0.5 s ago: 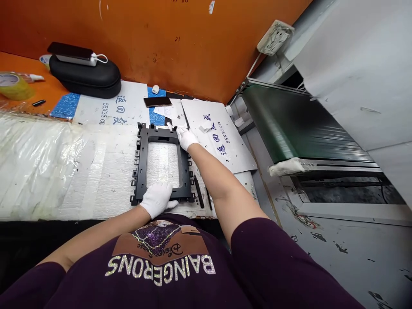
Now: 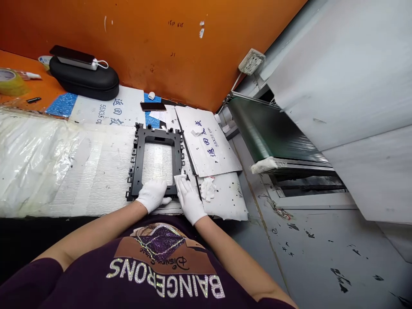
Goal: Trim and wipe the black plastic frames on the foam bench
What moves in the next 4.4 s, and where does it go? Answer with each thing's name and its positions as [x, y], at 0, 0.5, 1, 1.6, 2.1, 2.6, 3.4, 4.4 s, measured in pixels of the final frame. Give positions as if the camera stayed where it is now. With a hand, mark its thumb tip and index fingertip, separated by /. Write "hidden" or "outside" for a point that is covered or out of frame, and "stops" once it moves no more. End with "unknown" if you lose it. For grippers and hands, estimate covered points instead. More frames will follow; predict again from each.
black plastic frame: [158, 164] [157, 163] [158, 162] [155, 164] [158, 163] [149, 165] [150, 170] [150, 173]
white wiping block: [180, 180] [176, 139] [173, 132] [141, 133] [163, 159] [192, 194] hidden [156, 139]
left hand: [168, 197]/[162, 189] [169, 198]/[162, 189] [170, 197]/[164, 188] [169, 197]/[164, 187] [146, 166]/[131, 163] [130, 178]/[116, 172] [130, 177]/[121, 170] [133, 169]/[118, 156]
right hand: [178, 190]/[175, 178] [175, 144]/[171, 139] [167, 135]/[167, 131] [138, 138]/[135, 134] unknown

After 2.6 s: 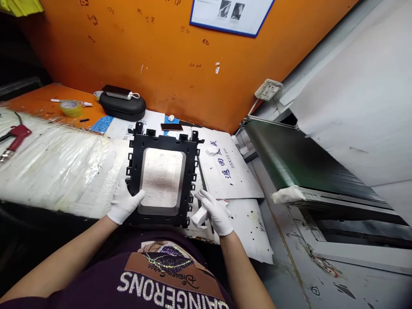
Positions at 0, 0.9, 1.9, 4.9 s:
white wiping block: [201, 215] hidden [172, 156] [181, 156]
left hand: [143, 189]/[132, 182] [143, 188]/[137, 180] [147, 181]/[137, 167] [149, 176]/[142, 162]

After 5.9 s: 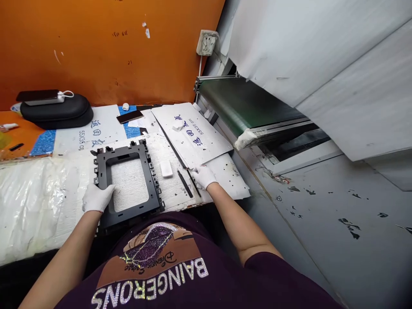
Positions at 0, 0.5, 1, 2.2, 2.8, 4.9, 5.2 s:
black plastic frame: [127, 184] [128, 184] [130, 188] [129, 185] [131, 184] [21, 206] [21, 206]
thin pen-shaped scraper: [194, 182] [165, 175] [125, 166] [118, 153] [178, 173] [177, 177] [177, 177]
left hand: [111, 181]/[100, 184] [117, 184]/[104, 184] [119, 190]/[107, 189] [120, 190]/[109, 189] [118, 190]/[107, 190] [119, 207]/[122, 200] [120, 206]/[123, 201]

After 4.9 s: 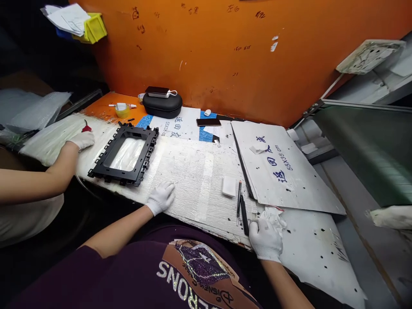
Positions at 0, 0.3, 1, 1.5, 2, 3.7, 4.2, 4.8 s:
black plastic frame: [127, 154] [127, 154] [126, 153] [146, 166] [147, 166] hidden [151, 151] [151, 151]
white wiping block: [229, 185] [229, 185] [230, 184] [183, 180] [172, 176] hidden hidden hidden
left hand: [173, 191]/[177, 187] [174, 191]/[178, 188] [141, 183]/[131, 167] [164, 196]/[161, 186] [169, 198]/[164, 189] unknown
right hand: [257, 221]/[252, 226] [255, 220]/[251, 224] [231, 195]/[231, 192] [186, 185]/[181, 178] [170, 180]/[167, 178] [250, 204]/[247, 193] [280, 207]/[272, 203] [287, 226]/[281, 225]

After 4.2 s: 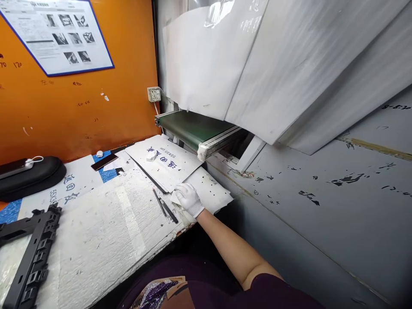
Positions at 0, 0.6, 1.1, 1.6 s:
right hand: [176, 192]/[173, 192] [191, 197]/[190, 199] [182, 206]/[182, 195] [183, 203]/[182, 197]

